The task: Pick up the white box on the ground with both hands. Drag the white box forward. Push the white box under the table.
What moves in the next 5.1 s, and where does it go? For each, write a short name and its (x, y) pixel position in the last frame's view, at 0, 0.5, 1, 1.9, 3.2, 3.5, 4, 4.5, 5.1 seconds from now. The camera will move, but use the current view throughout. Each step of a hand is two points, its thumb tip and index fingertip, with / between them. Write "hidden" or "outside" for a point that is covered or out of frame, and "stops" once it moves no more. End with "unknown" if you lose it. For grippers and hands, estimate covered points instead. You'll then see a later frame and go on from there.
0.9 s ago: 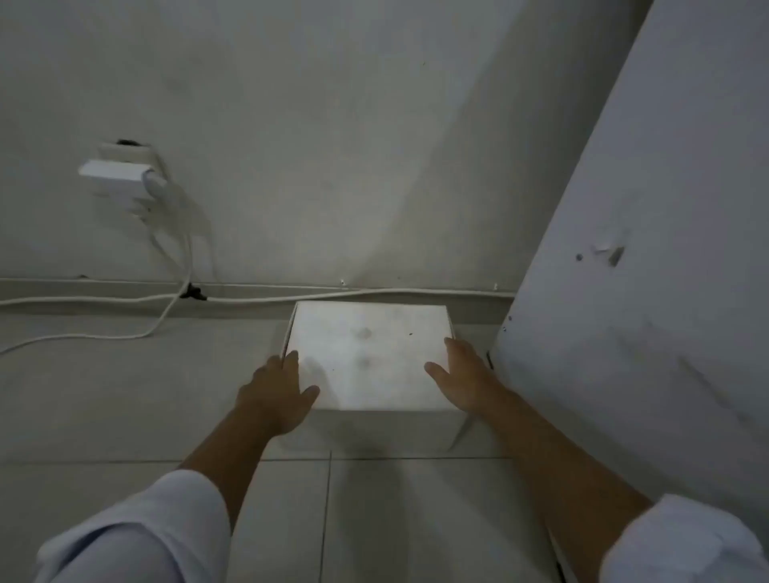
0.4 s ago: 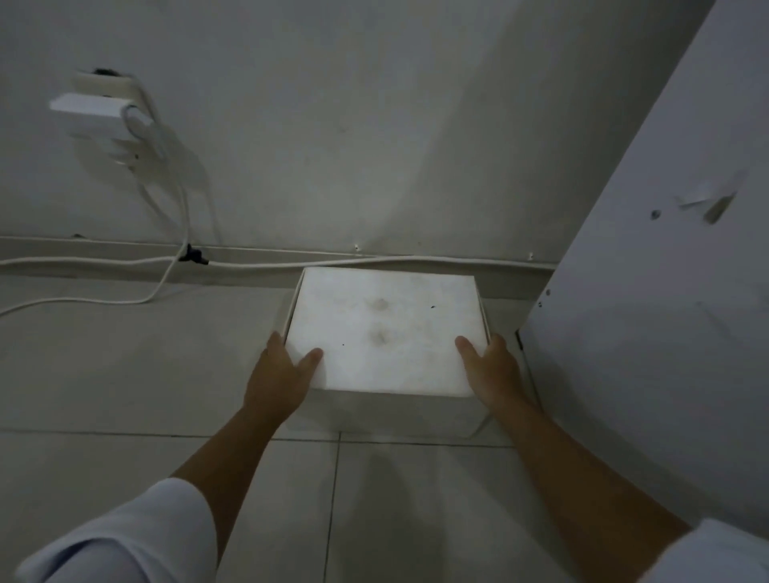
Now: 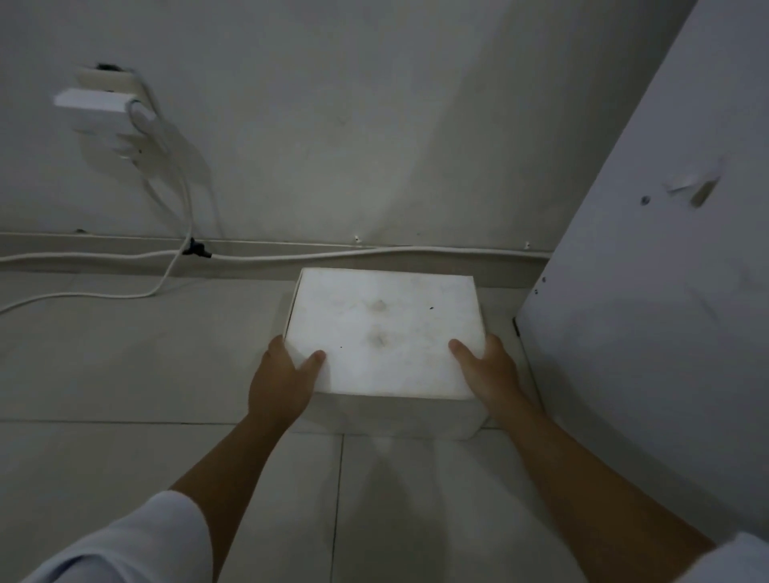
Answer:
white cardboard box: (383, 343) (380, 397) outside outside outside outside outside outside outside
left hand: (320, 350)/(287, 342) (290, 406)/(251, 386) outside/(178, 546) outside outside outside outside outside outside
right hand: (453, 341)/(474, 337) (479, 404)/(511, 392) outside/(609, 564) outside outside outside outside outside outside

